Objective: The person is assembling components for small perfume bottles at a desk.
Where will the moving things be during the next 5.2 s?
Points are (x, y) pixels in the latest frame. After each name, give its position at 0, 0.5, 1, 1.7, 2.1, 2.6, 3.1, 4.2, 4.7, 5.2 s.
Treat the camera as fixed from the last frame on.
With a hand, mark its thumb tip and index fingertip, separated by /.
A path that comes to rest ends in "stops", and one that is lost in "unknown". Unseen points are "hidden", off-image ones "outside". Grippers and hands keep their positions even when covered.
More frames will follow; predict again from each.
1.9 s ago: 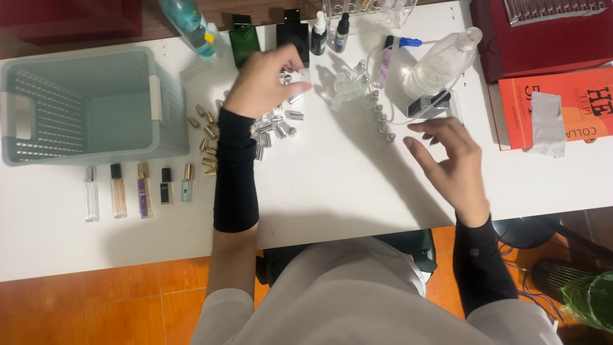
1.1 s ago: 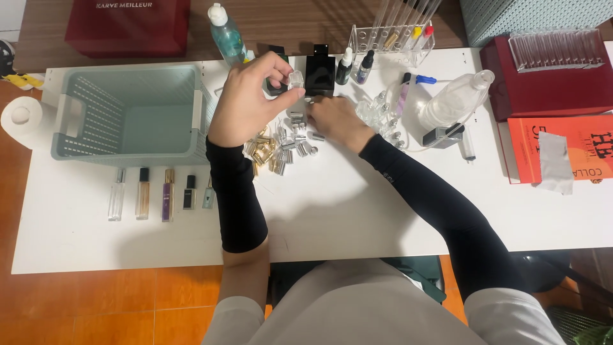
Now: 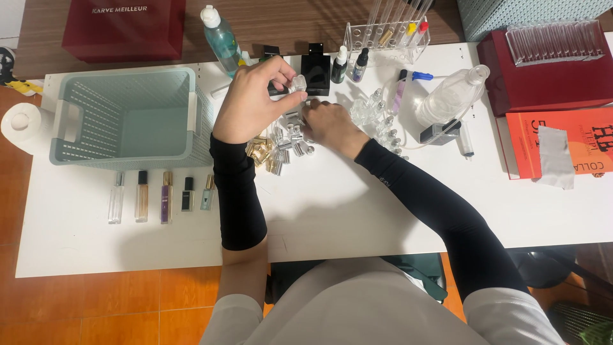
small clear glass bottle: (298, 84) (309, 87) (381, 108) (380, 107) (390, 114) (388, 116) (387, 115) (388, 111) (448, 111) (419, 160)
silver spray pump: hidden (340, 80) (409, 77) (387, 96) (401, 106) (402, 104) (400, 105) (407, 103) (468, 101) (429, 159)
left hand: (304, 96)/(288, 80) (317, 101)/(300, 88) (373, 126)/(359, 107) (370, 128)/(358, 109) (376, 137)/(364, 116) (378, 138)/(363, 115) (379, 139)/(364, 115) (376, 127)/(359, 116) (350, 101)/(345, 88) (249, 75)/(258, 98)
right hand: (307, 132)/(312, 119) (345, 95)/(343, 85) (401, 96)/(394, 82) (372, 122)/(374, 96) (376, 125)/(390, 87) (385, 122)/(392, 85) (380, 124)/(372, 111) (376, 123)/(380, 99) (436, 127)/(447, 110) (418, 174)/(420, 164)

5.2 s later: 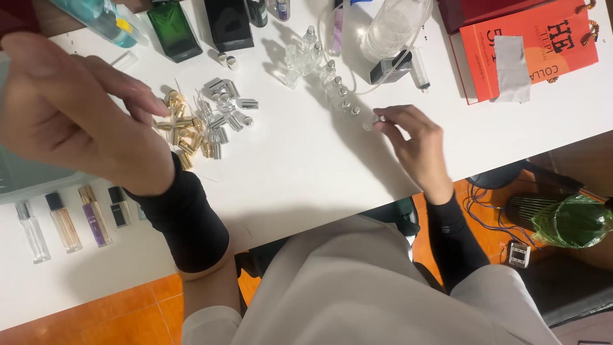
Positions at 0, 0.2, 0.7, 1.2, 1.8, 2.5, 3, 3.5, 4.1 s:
small clear glass bottle: (370, 122) (364, 123) (351, 124) (340, 129) (333, 134) stops
silver spray pump: (381, 119) (368, 119) (357, 122) (346, 128) (339, 133) stops
silver spray pump: hidden hidden hidden hidden hidden hidden (212, 104) (334, 140) (388, 90)
left hand: (42, 75)/(110, 93) (38, 77)/(110, 101) (30, 59)/(111, 105) (59, 62)/(128, 105) (213, 100)/(211, 99) (208, 109)/(207, 110) (222, 110)/(212, 104) (332, 156)/(315, 120) (285, 86)/(268, 81)
right hand: (376, 125)/(377, 112) (363, 127)/(365, 113) (358, 134)/(359, 111) (343, 139)/(350, 114) (349, 144)/(356, 117) (384, 146)/(383, 130) (378, 156)/(376, 146) (344, 143)/(343, 129) (392, 95)/(395, 69)

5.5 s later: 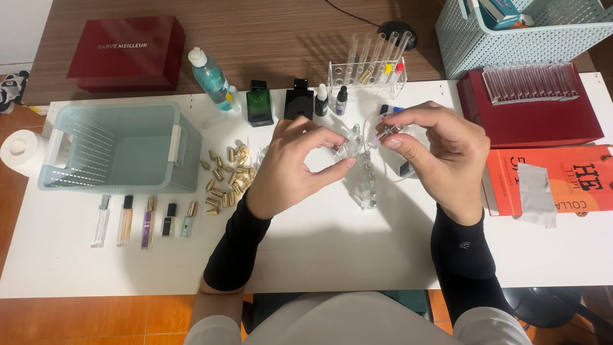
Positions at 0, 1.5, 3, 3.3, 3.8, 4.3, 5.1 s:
small clear glass bottle: (348, 150) (352, 150) (352, 150) (356, 148) (346, 171) (350, 175) hidden
silver spray pump: (391, 130) (367, 133) (363, 141) (359, 142) (349, 168) (353, 171) hidden
left hand: (350, 165)/(342, 148) (352, 167)/(345, 148) (353, 163)/(341, 149) (353, 160)/(348, 137) (351, 176)/(346, 164) (352, 184)/(345, 167) (239, 215)/(234, 204)
right hand: (387, 139)/(394, 118) (375, 138)/(368, 121) (358, 151)/(359, 123) (361, 153)/(383, 98) (453, 149)/(491, 109) (452, 158)/(469, 131) (276, 176)/(277, 160)

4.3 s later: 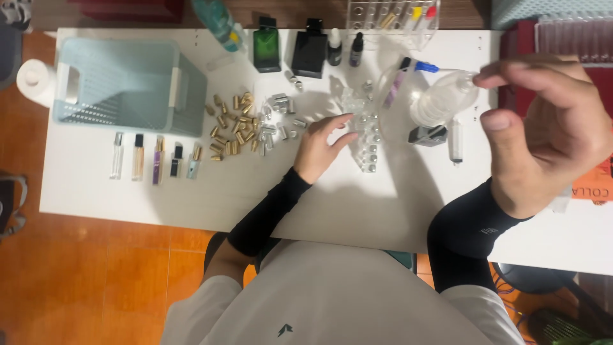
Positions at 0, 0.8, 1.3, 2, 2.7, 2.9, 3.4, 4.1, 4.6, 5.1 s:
small clear glass bottle: hidden hidden hidden hidden (337, 94) (353, 90) (358, 104) stops
silver spray pump: hidden hidden hidden (360, 82) (460, 84) (433, 91) (397, 96) (379, 94) stops
left hand: (354, 135)/(349, 115) (232, 157)/(228, 146) (238, 156)/(238, 147) (319, 122)/(320, 106) (337, 101)/(341, 86) (352, 101)/(358, 80) (362, 116)/(367, 92) (368, 116)/(350, 81) (368, 118)/(345, 80) (368, 120)/(341, 81)
right hand: (463, 109)/(493, 76) (276, 120)/(277, 102) (275, 121)/(274, 113) (356, 93)/(356, 75) (451, 89)/(463, 72) (438, 94)/(437, 82) (404, 100)/(405, 83) (372, 109)/(381, 71) (371, 106)/(381, 49) (376, 108)/(369, 88)

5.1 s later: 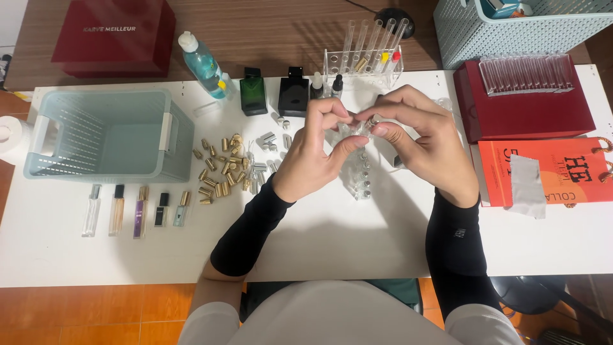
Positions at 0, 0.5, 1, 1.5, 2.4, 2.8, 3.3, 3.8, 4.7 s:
small clear glass bottle: (355, 130) (355, 122) (345, 139) (342, 158) (341, 155) hidden hidden hidden hidden
silver spray pump: (371, 122) (364, 118) (349, 139) (344, 155) (345, 151) hidden hidden hidden hidden
small clear glass bottle: hidden hidden hidden hidden hidden (329, 130) (317, 106) (277, 98) (264, 95)
left hand: (365, 143)/(340, 111) (360, 135)/(339, 95) (347, 147)/(344, 133) (345, 163)/(344, 150) (345, 166)/(333, 144) (332, 144)/(331, 123) (325, 117)/(317, 104) (285, 111)/(276, 86) (273, 111)/(257, 84)
right hand: (372, 132)/(365, 115) (362, 126)/(363, 105) (409, 109)/(425, 79) (431, 104)/(440, 78) (432, 109)/(444, 81) (428, 100)/(448, 79) (429, 105)/(446, 84) (381, 109)/(386, 97) (262, 149)/(255, 135)

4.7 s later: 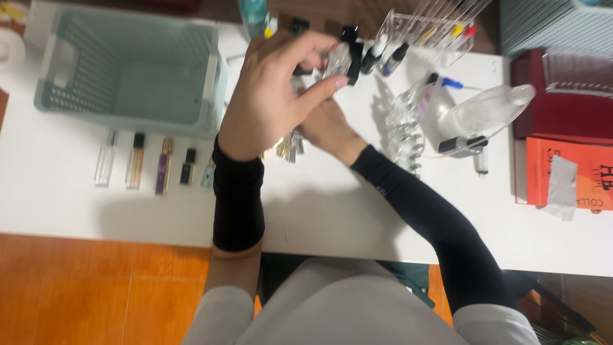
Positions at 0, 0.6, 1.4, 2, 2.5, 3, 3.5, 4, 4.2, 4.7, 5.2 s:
small clear glass bottle: (337, 61) (339, 60) (414, 105) (418, 122) (416, 123) (415, 122) (415, 123) (416, 124) (414, 123) (407, 112) (405, 112)
silver spray pump: hidden hidden (516, 99) (482, 94) (444, 112) (436, 109) (443, 115) (441, 115) (439, 113) (423, 101) (415, 107)
left hand: (344, 82)/(332, 46) (345, 83)/(337, 48) (409, 125)/(413, 92) (414, 141)/(424, 112) (414, 140)/(415, 113) (415, 139)/(415, 116) (416, 140)/(418, 113) (415, 141)/(416, 115) (414, 139)/(409, 118) (403, 128)/(396, 110) (401, 130)/(395, 105)
right hand: (292, 120)/(286, 103) (293, 130)/(288, 104) (502, 113)/(515, 87) (482, 101)/(489, 75) (444, 122)/(444, 98) (431, 124)/(443, 89) (440, 126)/(457, 65) (431, 132)/(439, 78) (428, 127)/(425, 107) (415, 117)/(428, 93) (412, 127)/(425, 91)

